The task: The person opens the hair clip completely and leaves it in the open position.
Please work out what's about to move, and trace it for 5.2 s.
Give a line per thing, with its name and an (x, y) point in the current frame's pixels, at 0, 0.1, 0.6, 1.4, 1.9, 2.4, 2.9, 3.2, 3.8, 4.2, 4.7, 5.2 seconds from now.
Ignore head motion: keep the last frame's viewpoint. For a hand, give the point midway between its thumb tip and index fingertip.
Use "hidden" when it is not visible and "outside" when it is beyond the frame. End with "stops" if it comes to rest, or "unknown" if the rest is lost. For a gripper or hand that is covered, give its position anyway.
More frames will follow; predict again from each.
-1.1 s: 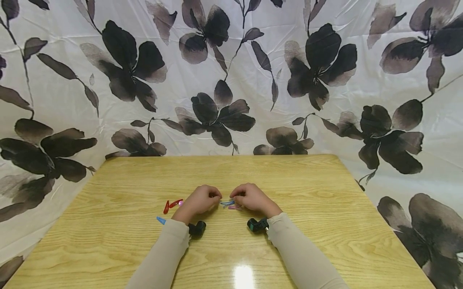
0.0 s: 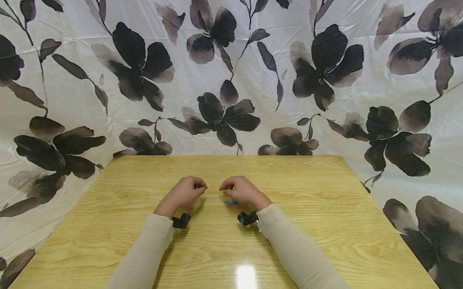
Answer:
pink snap hair clip: (188, 207) (188, 207) (188, 207) (188, 207) (189, 206) (188, 204) (189, 204) (190, 204) (193, 197) (198, 191) (205, 189) (211, 190)
left hand: (201, 188) (198, 188) (189, 191) (183, 198) (181, 200) (180, 201) (179, 201) (179, 199) (184, 193) (189, 187) (195, 187) (202, 188)
right hand: (216, 189) (213, 189) (205, 192) (193, 201) (187, 207) (184, 208) (185, 208) (188, 207) (191, 199) (193, 192) (200, 190) (206, 190)

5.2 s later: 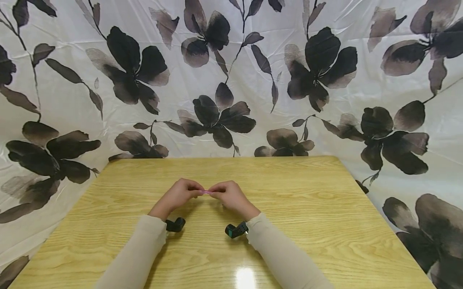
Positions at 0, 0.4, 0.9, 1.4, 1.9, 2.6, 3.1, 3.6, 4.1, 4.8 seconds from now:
pink snap hair clip: (207, 192) (212, 191) (218, 193) (219, 194) (221, 193) (221, 194) (221, 194) (222, 194) (223, 194) (228, 192)
left hand: (199, 191) (205, 191) (211, 192) (212, 192) (212, 191) (212, 192) (212, 193) (213, 193) (214, 192) (219, 191)
right hand: (202, 192) (208, 192) (213, 192) (215, 192) (217, 191) (217, 192) (218, 193) (219, 192) (220, 191) (225, 191)

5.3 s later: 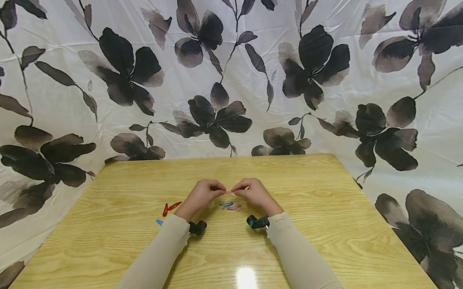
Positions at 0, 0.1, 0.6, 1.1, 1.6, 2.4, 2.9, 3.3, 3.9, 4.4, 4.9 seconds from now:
pink snap hair clip: (229, 192) (230, 192) (233, 196) (234, 198) stops
left hand: (219, 191) (220, 191) (223, 194) (224, 197) (224, 198) (224, 198) (222, 197) (219, 195) (208, 191) (193, 190) (182, 192)
right hand: (226, 191) (227, 191) (231, 193) (231, 195) (232, 196) (233, 197) (233, 197) (231, 196) (220, 191) (206, 193) (196, 195)

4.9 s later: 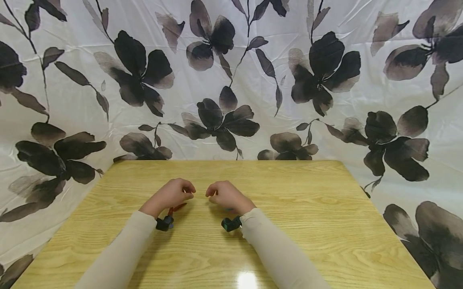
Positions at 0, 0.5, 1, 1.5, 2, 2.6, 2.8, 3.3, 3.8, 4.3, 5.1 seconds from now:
red snap hair clip: (179, 206) (179, 206) (179, 206) (180, 206) (180, 206) (180, 207) (180, 206) (182, 203) (187, 198) (193, 192) (206, 190)
left hand: (188, 193) (179, 197) (174, 204) (172, 207) (171, 209) (171, 211) (170, 210) (172, 205) (177, 198) (183, 191) (198, 188)
right hand: (202, 196) (192, 198) (187, 199) (180, 202) (177, 204) (178, 204) (179, 204) (180, 202) (184, 198) (188, 193) (203, 189)

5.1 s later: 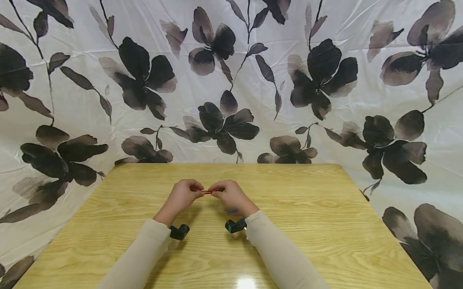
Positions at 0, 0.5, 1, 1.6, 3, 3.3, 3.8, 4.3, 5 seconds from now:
red snap hair clip: (206, 192) (211, 190) (217, 189) (224, 191) (228, 193) stops
left hand: (198, 190) (202, 190) (208, 188) (214, 190) (219, 192) stops
right hand: (203, 192) (208, 190) (213, 189) (220, 191) (225, 192) (225, 193) (225, 193) (227, 192) (224, 195)

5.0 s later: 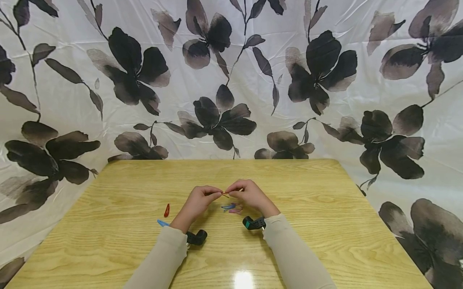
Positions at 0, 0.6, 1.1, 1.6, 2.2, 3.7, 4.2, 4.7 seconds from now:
red snap hair clip: (225, 193) (224, 195) (223, 198) (223, 200) (223, 202) stops
left hand: (216, 192) (215, 194) (215, 197) (214, 199) (214, 201) (214, 202) (212, 200) (203, 199)
right hand: (220, 192) (220, 193) (219, 194) (219, 196) (219, 198) (219, 198) (219, 194) (211, 195)

